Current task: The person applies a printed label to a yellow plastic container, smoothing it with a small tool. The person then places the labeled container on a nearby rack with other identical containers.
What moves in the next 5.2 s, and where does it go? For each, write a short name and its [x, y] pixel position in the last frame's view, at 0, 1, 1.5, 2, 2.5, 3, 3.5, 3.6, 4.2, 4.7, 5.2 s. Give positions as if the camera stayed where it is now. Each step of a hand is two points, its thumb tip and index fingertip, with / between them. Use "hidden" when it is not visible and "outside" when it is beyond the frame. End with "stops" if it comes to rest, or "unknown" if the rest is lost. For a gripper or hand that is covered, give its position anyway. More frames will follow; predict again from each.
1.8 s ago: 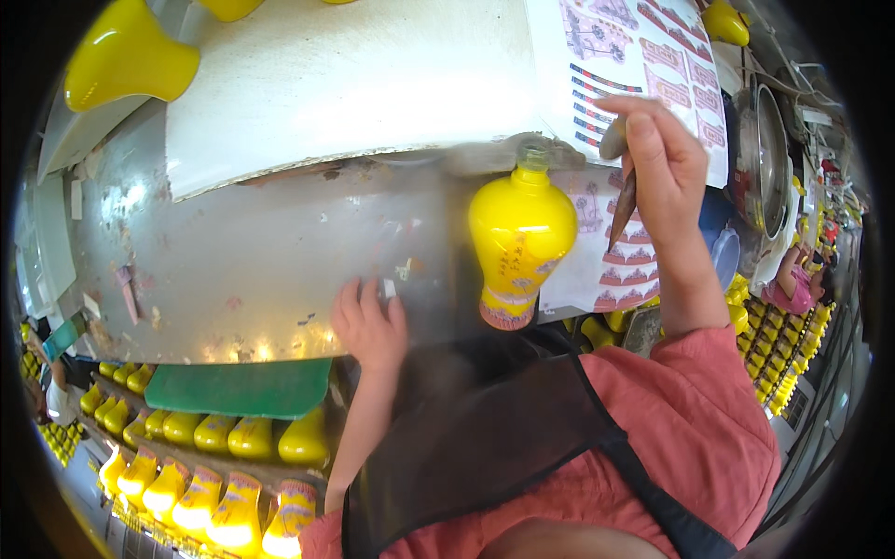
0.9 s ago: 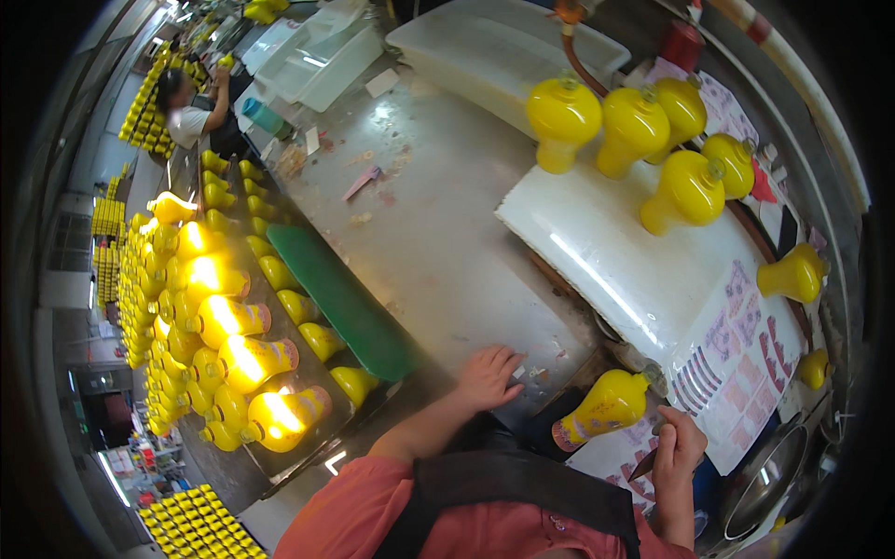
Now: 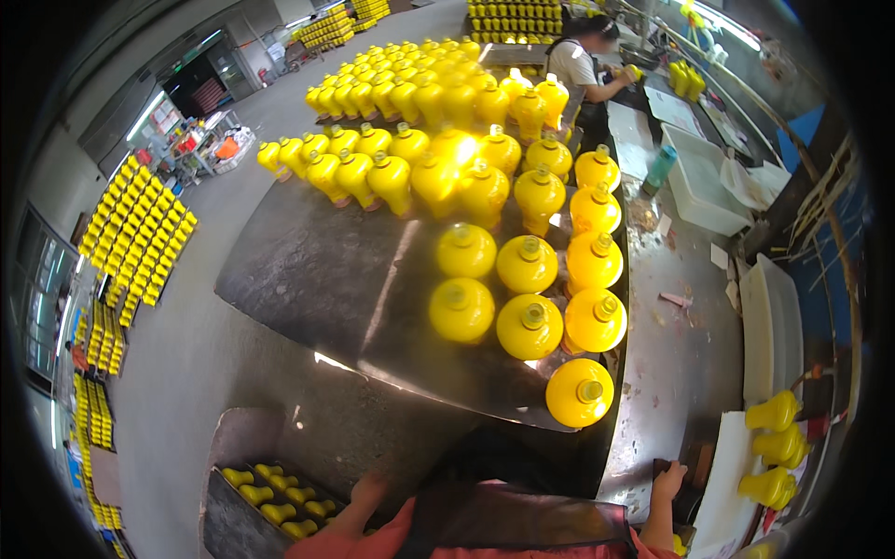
small grey-white scraper piece: hidden hidden hidden [618, 84] [454, 68] hidden hidden hidden [312, 247] [265, 246] hidden
left hand: [389, 483]/[388, 478] [328, 418]/[329, 412] [377, 356]/[371, 333] [386, 336]/[389, 325] [404, 334]/[402, 319] [385, 322]/[391, 308] [260, 451]/[260, 448] [266, 464]/[269, 462] [231, 396]/[235, 396] [221, 366]/[224, 365] [200, 370]/[203, 371]
right hand: [664, 472]/[671, 463] [597, 464]/[611, 458] [670, 418]/[682, 401] [644, 120]/[652, 121] [479, 100]/[480, 95] [326, 178]/[324, 173] [325, 277]/[333, 258] [327, 280]/[335, 261] [318, 296]/[328, 277] [271, 271]/[282, 270] [286, 283]/[298, 277]

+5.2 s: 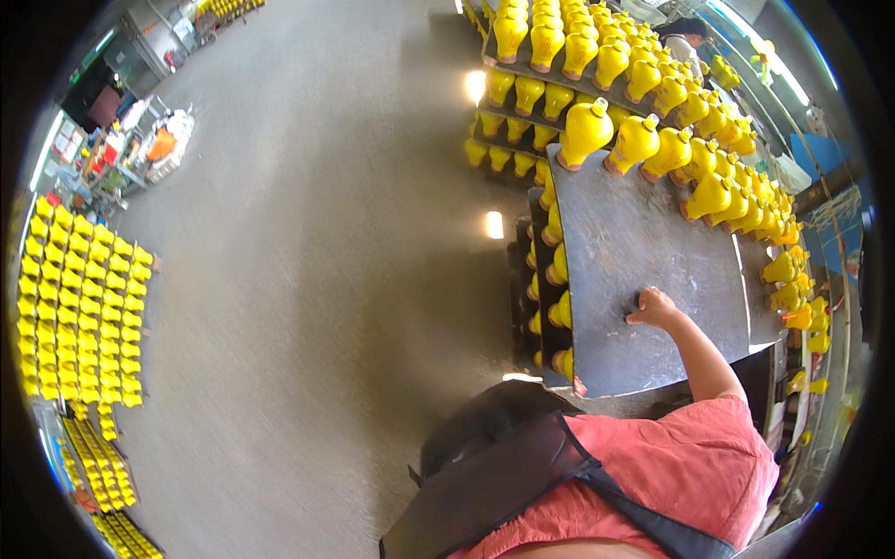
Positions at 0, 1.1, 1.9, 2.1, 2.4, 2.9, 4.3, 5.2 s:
yellow vase-shaped bottle: [509, 35] [509, 35] [507, 37] [508, 36] [514, 16] [566, 10] [616, 29] [617, 44]
left hand: [408, 506]/[403, 501] [384, 289]/[383, 287] [287, 266]/[288, 269] [300, 212]/[302, 214] [413, 83]/[418, 82] [520, 51]/[536, 42] [536, 47]/[572, 62] [532, 59]/[571, 61]
right hand: [628, 322]/[642, 309] [659, 263]/[662, 264] [516, 25]/[530, 27] [517, 24]/[528, 26] [537, 0]/[545, 6] outside [658, 5]/[665, 24] [668, 42]/[663, 39]

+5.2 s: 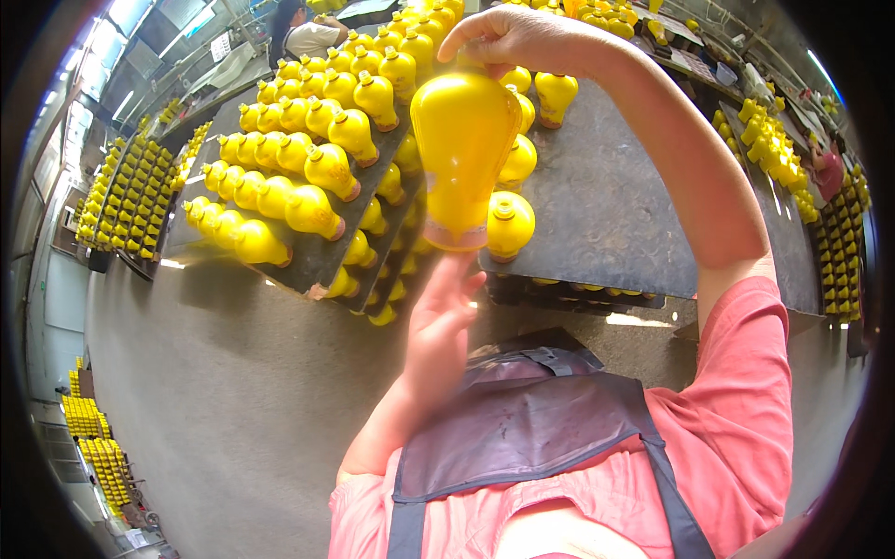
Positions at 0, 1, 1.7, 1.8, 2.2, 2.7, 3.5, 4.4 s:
yellow vase-shaped bottle: [463, 151] [475, 163] [455, 219] [449, 227] [433, 253] [424, 272] stops
left hand: [474, 308]/[464, 237] [475, 310]/[476, 249] [445, 340]/[462, 296] [440, 346]/[457, 303] [423, 362]/[451, 331] [419, 373]/[442, 348] [413, 379]/[436, 351] [415, 379]/[437, 355]
right hand: [459, 60]/[437, 61] [465, 64]/[445, 63] [432, 144]/[424, 138] [429, 152]/[420, 150] [433, 177]/[399, 168] [412, 199]/[389, 191] [397, 204]/[377, 198] [401, 205]/[381, 199]

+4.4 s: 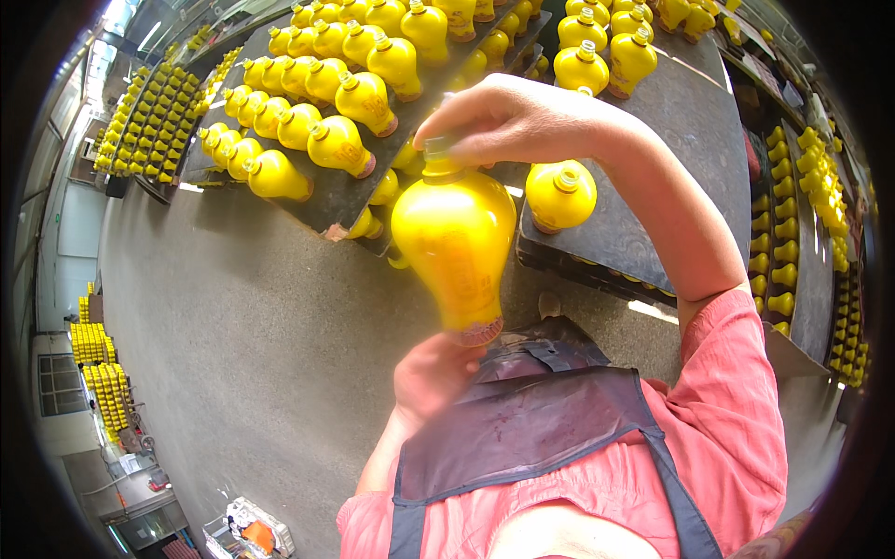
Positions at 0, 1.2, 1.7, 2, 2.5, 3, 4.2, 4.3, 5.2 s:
yellow vase-shaped bottle: [456, 243] [467, 226] [468, 224] [465, 226] [462, 229] [465, 233] [465, 217] [463, 213] [470, 213]
left hand: [432, 354]/[461, 330] [425, 351]/[458, 315] [425, 353]/[459, 315] [425, 352]/[458, 314] [426, 354]/[456, 317] [427, 353]/[458, 320] [425, 332]/[457, 291] [421, 327]/[451, 285] [401, 314]/[442, 285]
right hand: [451, 159]/[424, 146] [453, 131]/[438, 125] [458, 128]/[438, 125] [456, 135]/[435, 131] [458, 142]/[431, 128] [463, 147]/[436, 130] [466, 147]/[440, 129] [467, 145]/[440, 129] [499, 141]/[460, 129]

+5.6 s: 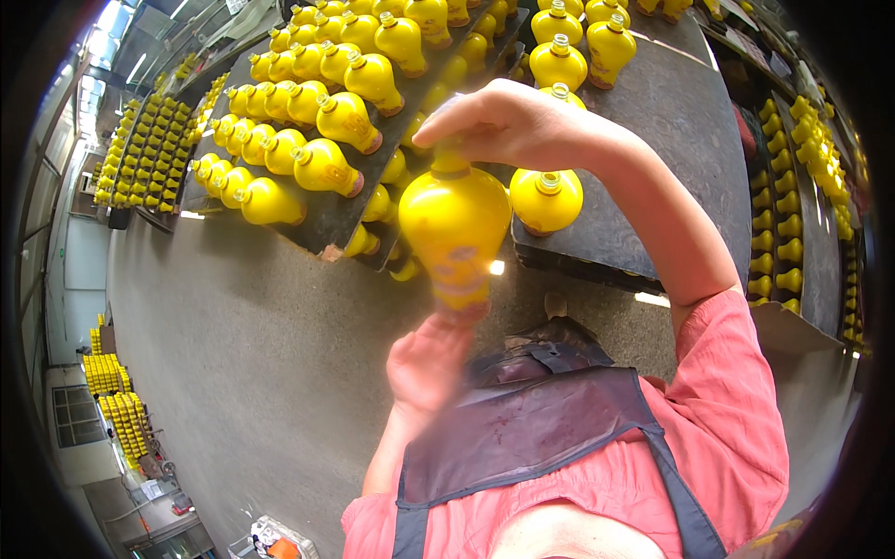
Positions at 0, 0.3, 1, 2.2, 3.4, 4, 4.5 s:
small grey-white scraper piece: hidden hidden hidden hidden [408, 144] [439, 110] [448, 110]
right hand: [463, 149]/[421, 142] [452, 156]/[415, 145] [449, 158]/[422, 152] [459, 156]/[416, 147] [468, 154]/[411, 141] [475, 122]/[432, 105] [502, 127]/[447, 104]

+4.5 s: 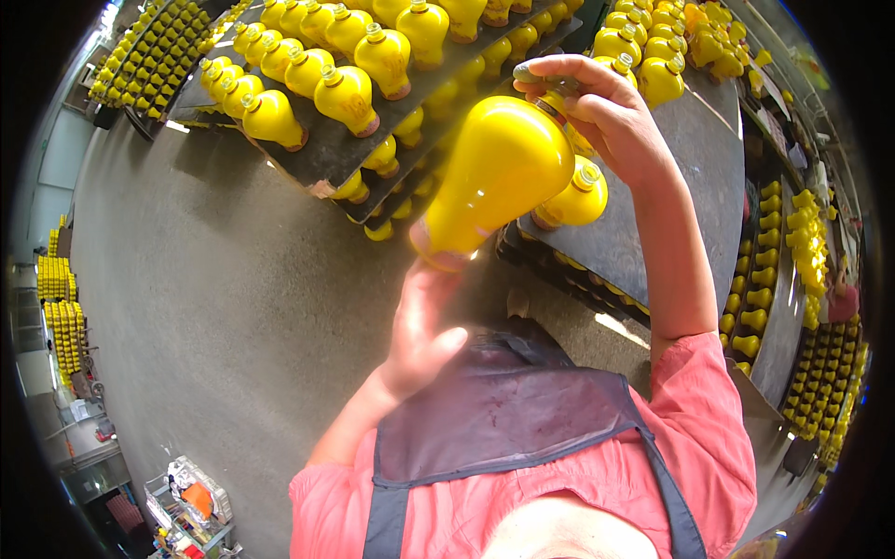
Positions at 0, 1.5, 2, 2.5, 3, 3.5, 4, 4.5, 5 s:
yellow vase-shaped bottle: [496, 173] [301, 191] [299, 144] [304, 148] [302, 147] [307, 142] stops
small grey-white scraper piece: [529, 74] hidden hidden hidden hidden [320, 234] [623, 368] [614, 400] hidden
left hand: [467, 337]/[446, 249] [350, 285]/[365, 270] [409, 456]/[415, 454] [403, 446]/[409, 442] [377, 438]/[380, 435] [376, 411]/[380, 410] [428, 276]/[427, 258] [575, 169]/[578, 146] [497, 247]/[504, 238]
right hand: [573, 109]/[530, 68] [300, 154]/[283, 141] [292, 119]/[286, 115] [296, 121]/[301, 115] [298, 128]/[301, 122] [319, 273]/[317, 254] [604, 376]/[608, 363] [596, 404]/[603, 390] [591, 202]/[610, 167]

